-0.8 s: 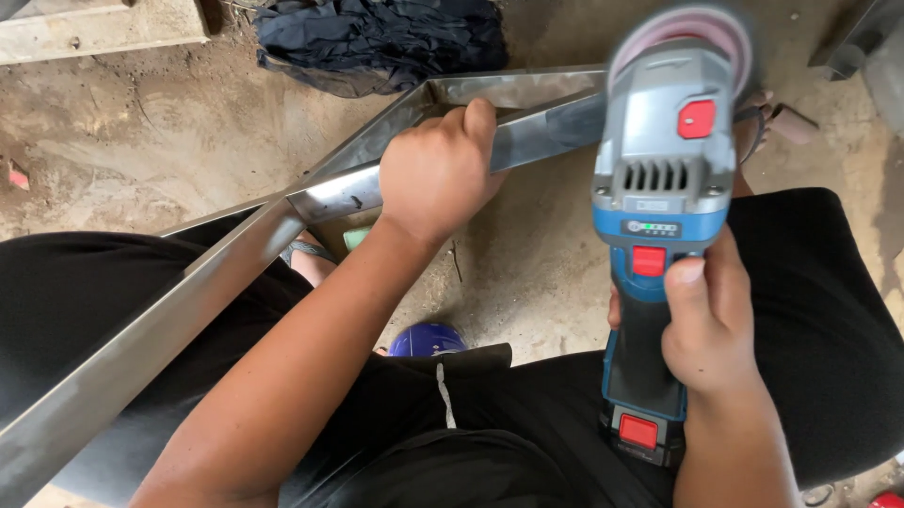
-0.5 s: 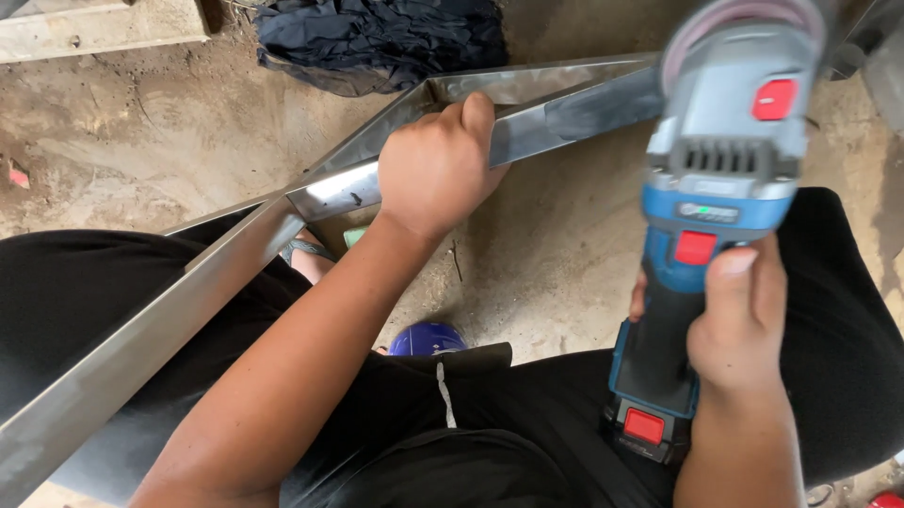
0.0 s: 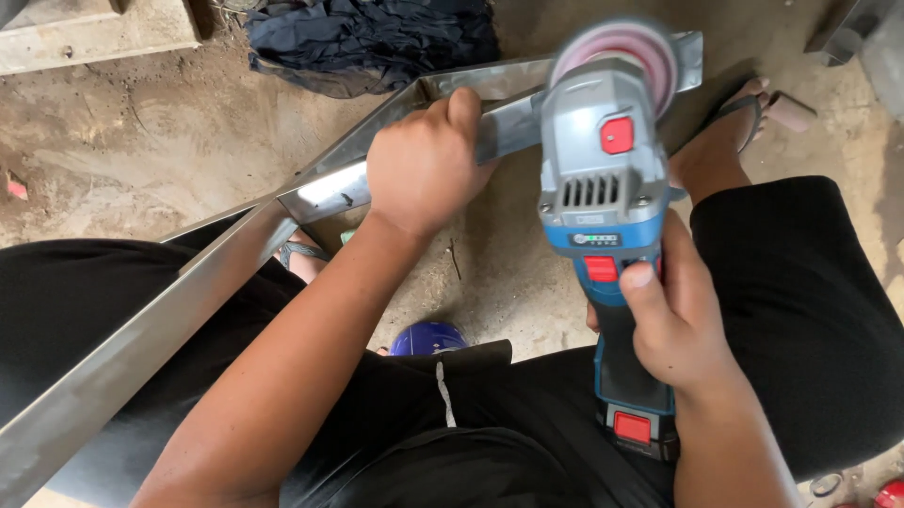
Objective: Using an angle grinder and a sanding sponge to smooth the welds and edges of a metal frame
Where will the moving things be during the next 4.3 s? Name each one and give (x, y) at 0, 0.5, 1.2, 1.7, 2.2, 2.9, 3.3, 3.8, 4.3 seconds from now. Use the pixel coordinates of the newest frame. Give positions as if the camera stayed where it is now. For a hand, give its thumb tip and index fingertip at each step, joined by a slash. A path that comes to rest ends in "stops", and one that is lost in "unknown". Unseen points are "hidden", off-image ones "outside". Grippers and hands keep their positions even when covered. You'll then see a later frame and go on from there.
blue and grey cordless angle grinder: (600, 230) (710, 199) (668, 214) (615, 230) (689, 209) (597, 239) (699, 210) (573, 252) (770, 255)
left hand: (505, 139)/(457, 128) (503, 133)/(457, 128) (500, 138)/(456, 124) (491, 139)/(458, 123) (493, 136)/(458, 120) (488, 137)/(457, 119) (497, 139)/(458, 122) (489, 135)/(452, 111) (487, 155)/(460, 119)
right hand: (631, 266)/(608, 228) (726, 245)/(681, 206) (691, 256)/(654, 221) (643, 268)/(625, 229) (713, 256)/(677, 218) (628, 275)/(614, 234) (723, 260)/(684, 220) (603, 284)/(597, 221) (798, 322)/(672, 273)

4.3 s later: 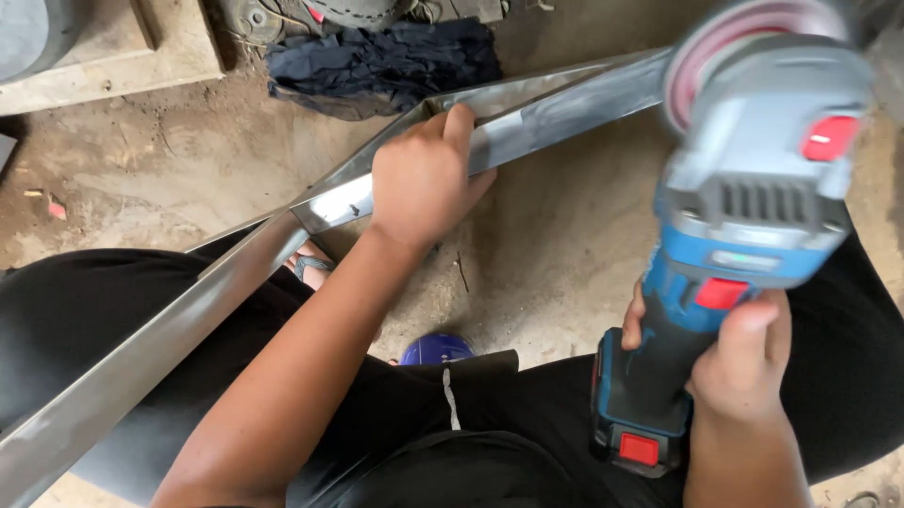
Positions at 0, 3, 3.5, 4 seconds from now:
blue and grey cordless angle grinder: (742, 251) (587, 198) (615, 179) (596, 184)
welded steel frame: (339, 203) (293, 182) (293, 182) (310, 181)
right hand: (762, 310)/(657, 273) (544, 235)/(587, 195) (563, 212)/(619, 168) (552, 222)/(603, 183)

